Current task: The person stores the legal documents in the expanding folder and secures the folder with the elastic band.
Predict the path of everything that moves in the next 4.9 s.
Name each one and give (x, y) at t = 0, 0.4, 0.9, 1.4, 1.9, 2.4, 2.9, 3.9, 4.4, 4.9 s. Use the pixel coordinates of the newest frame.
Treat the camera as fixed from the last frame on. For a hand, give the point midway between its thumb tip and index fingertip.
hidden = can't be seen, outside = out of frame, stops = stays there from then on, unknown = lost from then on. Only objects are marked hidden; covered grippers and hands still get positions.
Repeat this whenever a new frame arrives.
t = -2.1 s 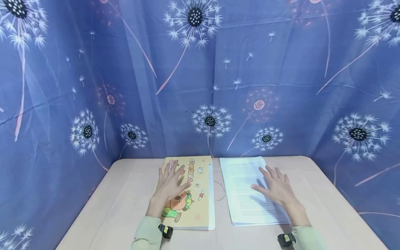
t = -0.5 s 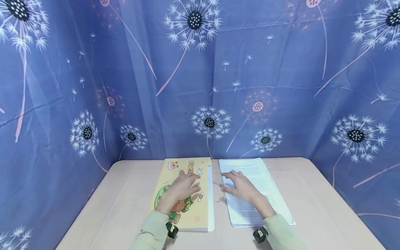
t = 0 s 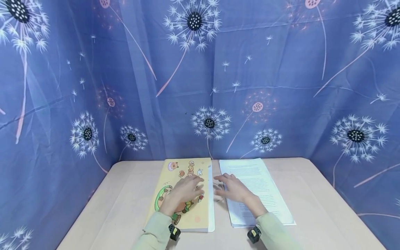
left hand: (206, 186) (208, 188) (211, 189) (213, 192) (214, 196) (213, 199) (211, 198) (206, 186) (198, 175) (189, 170)
right hand: (217, 185) (214, 188) (213, 192) stops

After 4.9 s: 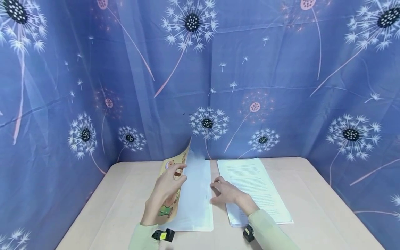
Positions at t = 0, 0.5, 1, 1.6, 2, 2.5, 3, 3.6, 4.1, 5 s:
left hand: (187, 170) (179, 166) (169, 164) (168, 164) (167, 164) (169, 164) stops
right hand: (212, 193) (212, 193) (212, 193) (212, 193) (212, 193) (212, 194) (212, 187) (224, 185) (238, 181) (259, 182)

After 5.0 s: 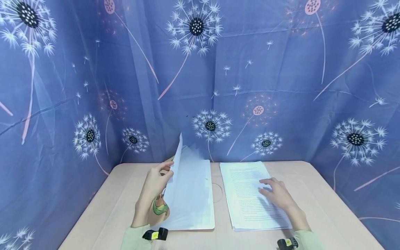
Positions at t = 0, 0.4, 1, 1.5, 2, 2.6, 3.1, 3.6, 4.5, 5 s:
white printed document: (252, 194) (252, 194) (252, 194) (252, 194) (254, 194) (254, 194) (254, 192) (255, 189) (255, 184) (254, 182)
right hand: (262, 185) (269, 188) (274, 190) (274, 191) (276, 192) (278, 190) (277, 188) (277, 184) (279, 180) (279, 177)

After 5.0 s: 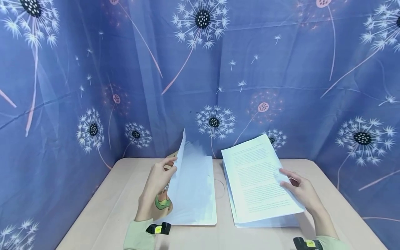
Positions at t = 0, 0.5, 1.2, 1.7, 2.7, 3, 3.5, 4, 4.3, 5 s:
yellow cartoon expanding folder: (186, 187) (186, 188) (187, 188) (187, 188) (183, 193) (182, 194) (184, 203) (184, 206) stops
white printed document: (258, 180) (257, 176) (249, 162) (239, 150) (217, 151) (214, 154) (208, 162) (204, 167) (203, 167) (199, 168)
right hand: (283, 175) (282, 173) (274, 159) (266, 149) (241, 150) (237, 153) (230, 157) (223, 161) (221, 160) (215, 161)

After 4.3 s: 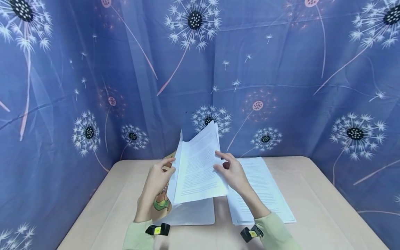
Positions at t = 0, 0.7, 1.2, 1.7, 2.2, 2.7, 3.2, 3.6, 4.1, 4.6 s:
yellow cartoon expanding folder: (181, 206) (181, 207) (182, 208) (183, 208) (183, 208) (184, 207) (188, 202) stops
white printed document: (199, 166) (195, 168) (193, 171) (190, 173) (186, 176) stops
right hand: (217, 159) (211, 160) (205, 164) (202, 166) (195, 169) (191, 172) (191, 173) (191, 174) (192, 172) (209, 166)

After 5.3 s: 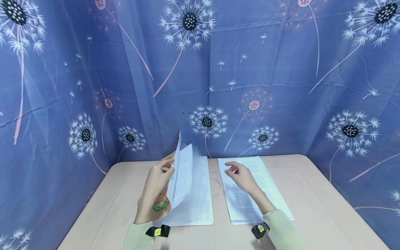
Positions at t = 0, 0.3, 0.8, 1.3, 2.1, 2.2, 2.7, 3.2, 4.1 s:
right hand: (227, 167) (237, 168) (247, 170) (258, 173) (268, 177) (268, 178) (270, 180) (274, 179) (275, 174)

